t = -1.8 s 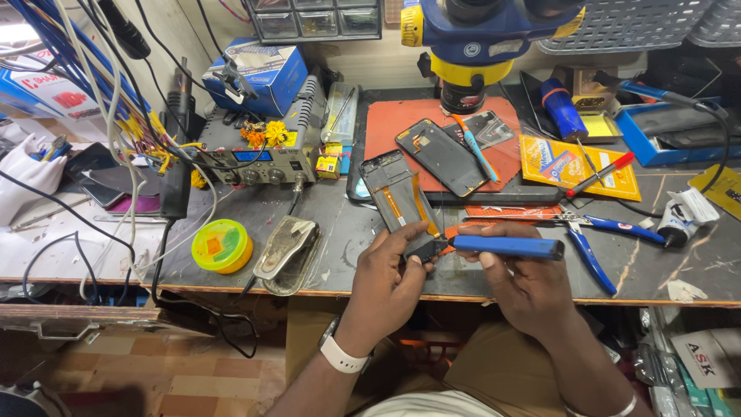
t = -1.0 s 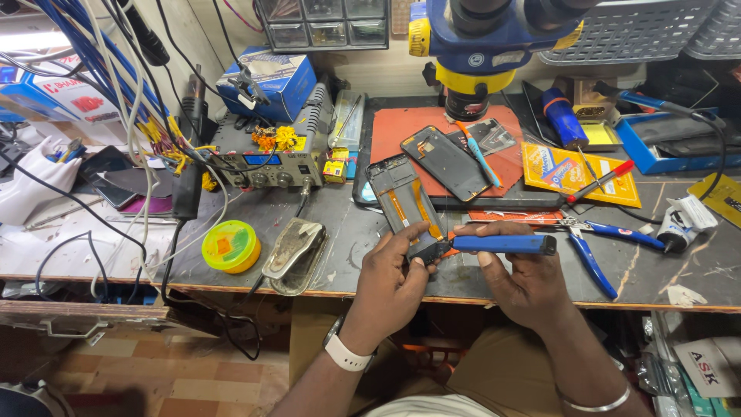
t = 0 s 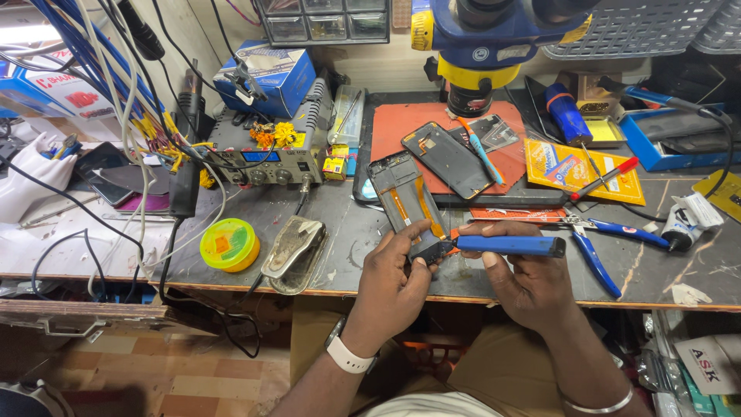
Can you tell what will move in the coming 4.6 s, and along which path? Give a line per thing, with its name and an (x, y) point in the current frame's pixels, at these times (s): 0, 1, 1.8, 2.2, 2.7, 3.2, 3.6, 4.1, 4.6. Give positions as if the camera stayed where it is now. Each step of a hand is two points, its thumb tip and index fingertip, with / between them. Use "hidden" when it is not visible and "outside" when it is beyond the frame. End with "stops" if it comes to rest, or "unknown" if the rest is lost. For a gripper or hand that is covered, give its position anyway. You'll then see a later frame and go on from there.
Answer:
blue pen-shaped rotary tool: (509, 246) (513, 241) (550, 217) (488, 176) (457, 174) (464, 171) (462, 170) (463, 168) (477, 162)
right hand: (489, 253)/(487, 231) (493, 249)/(486, 231) (531, 227)/(532, 205) (489, 193)/(500, 189) (480, 188)/(468, 173) (482, 185)/(466, 166) (483, 185)/(470, 166) (472, 181)/(466, 167) (489, 181)/(484, 155)

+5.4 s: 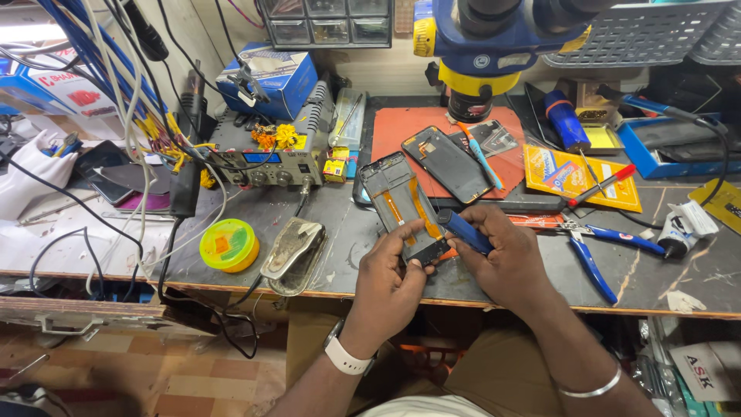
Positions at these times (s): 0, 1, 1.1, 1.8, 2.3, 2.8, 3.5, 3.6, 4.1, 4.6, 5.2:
blue pen-shaped rotary tool: (468, 233) (488, 209) (506, 202) (475, 239) (470, 229) (493, 223) (471, 233) (471, 232) (485, 221) (464, 245) (455, 254)
right hand: (454, 242)/(464, 220) (466, 234)/(471, 224) (482, 220)/(476, 222) (473, 259)/(473, 230) (481, 251)/(474, 222) (486, 244)/(492, 219) (483, 251)/(476, 218) (484, 251)/(478, 214) (471, 242)/(477, 198) (442, 264)/(452, 221) (439, 264)/(452, 227)

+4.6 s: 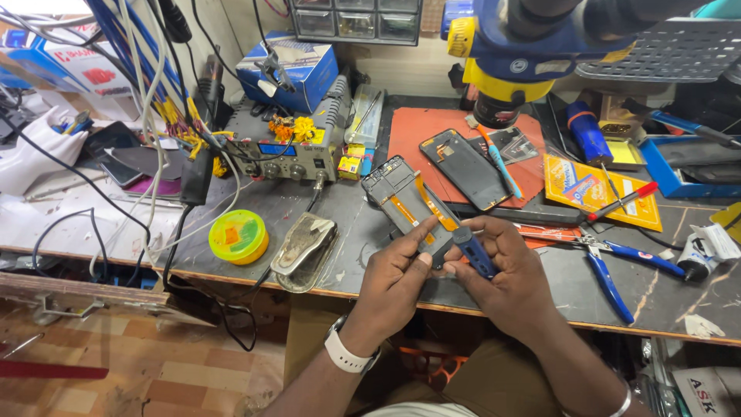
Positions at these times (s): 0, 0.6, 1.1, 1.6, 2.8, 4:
blue pen-shaped rotary tool: (475, 253) (465, 261) (467, 261) (555, 254) (514, 264) (507, 271)
right hand: (450, 270)/(464, 227) (448, 269)/(464, 234) (444, 268)/(463, 235) (533, 254)/(516, 251) (493, 275)/(501, 252) (488, 280)/(498, 257)

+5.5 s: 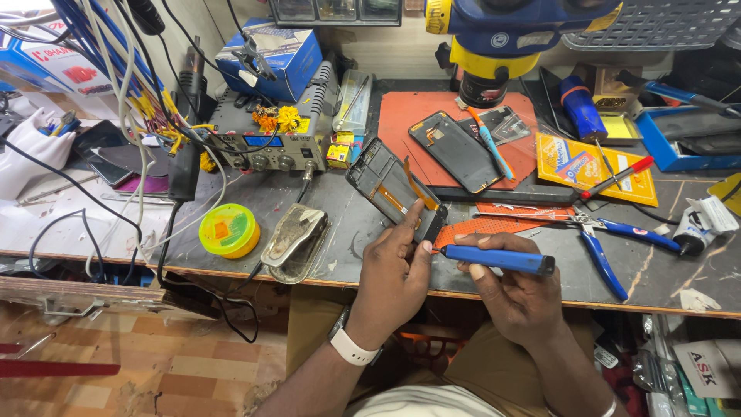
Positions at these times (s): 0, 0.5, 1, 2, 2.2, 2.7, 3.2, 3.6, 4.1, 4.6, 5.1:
phone frame with orange flex cables: (396, 191) (398, 197) (399, 198) (398, 198) (398, 198) (404, 201) (410, 201) (413, 200) (420, 201) (418, 201) (407, 200)
blue pen-shaped rotary tool: (497, 258) (513, 162) (483, 164) (477, 168) (474, 167) (495, 192) (497, 220) (491, 228) (506, 202) (502, 203) (572, 204)
left hand: (426, 245)/(420, 198) (427, 244)/(423, 203) (427, 246)/(423, 206) (426, 246)/(422, 204) (426, 246)/(422, 204) (425, 249)/(424, 207) (427, 255)/(429, 211) (429, 259)/(431, 214) (432, 266)/(442, 218) (430, 260)/(436, 213) (422, 253)/(424, 209)
right hand: (477, 270)/(486, 247) (506, 185)/(519, 172) (495, 186)/(490, 168) (491, 181)/(474, 169) (491, 178)/(473, 155) (486, 213)/(491, 171) (477, 230)/(496, 195) (474, 228)/(495, 201) (474, 231)/(490, 195) (477, 225)/(483, 208) (547, 209)/(541, 204)

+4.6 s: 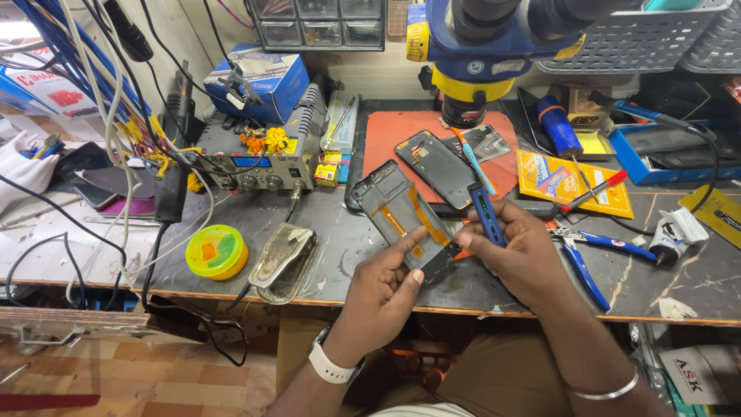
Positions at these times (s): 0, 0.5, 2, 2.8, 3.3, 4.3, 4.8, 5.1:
blue pen-shaped rotary tool: (487, 217) (554, 217) (520, 248) (518, 249) (516, 248) (514, 248) (554, 235) (493, 230)
right hand: (465, 239)/(470, 222) (531, 222)/(525, 217) (498, 254)/(504, 233) (495, 255)/(500, 234) (494, 255)/(502, 233) (494, 256)/(500, 234) (534, 243)/(543, 221) (468, 249)/(466, 246)

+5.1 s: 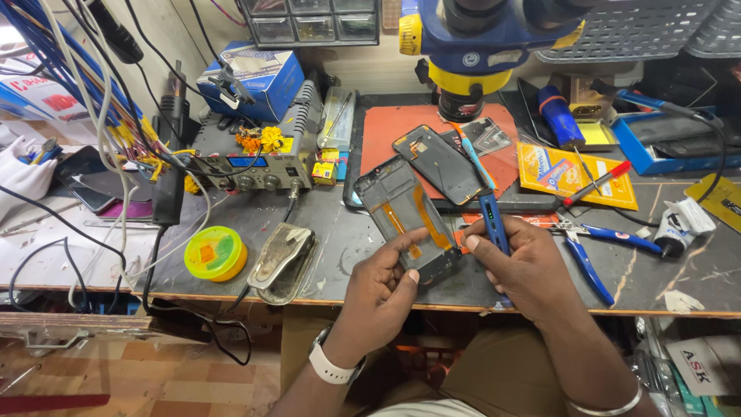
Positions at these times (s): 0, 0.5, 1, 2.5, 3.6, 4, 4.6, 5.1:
phone frame with orange flex cables: (406, 215) (415, 222) (406, 212) (402, 211) (397, 214) (389, 213) stops
blue pen-shaped rotary tool: (494, 225) (481, 215) (524, 159) (480, 232) (542, 201) (545, 251) (529, 258) (521, 258)
left hand: (415, 275)/(426, 233) (416, 277)/(431, 239) (414, 263)/(425, 237) (415, 260)/(422, 230) (410, 259)/(412, 225) (405, 265)/(407, 231) stops
right hand: (469, 244)/(468, 242) (457, 241)/(457, 236) (511, 185)/(518, 172) (465, 245)/(477, 212) (525, 216)/(518, 206) (515, 254)/(531, 231) (503, 265)/(516, 243) (497, 265)/(509, 243)

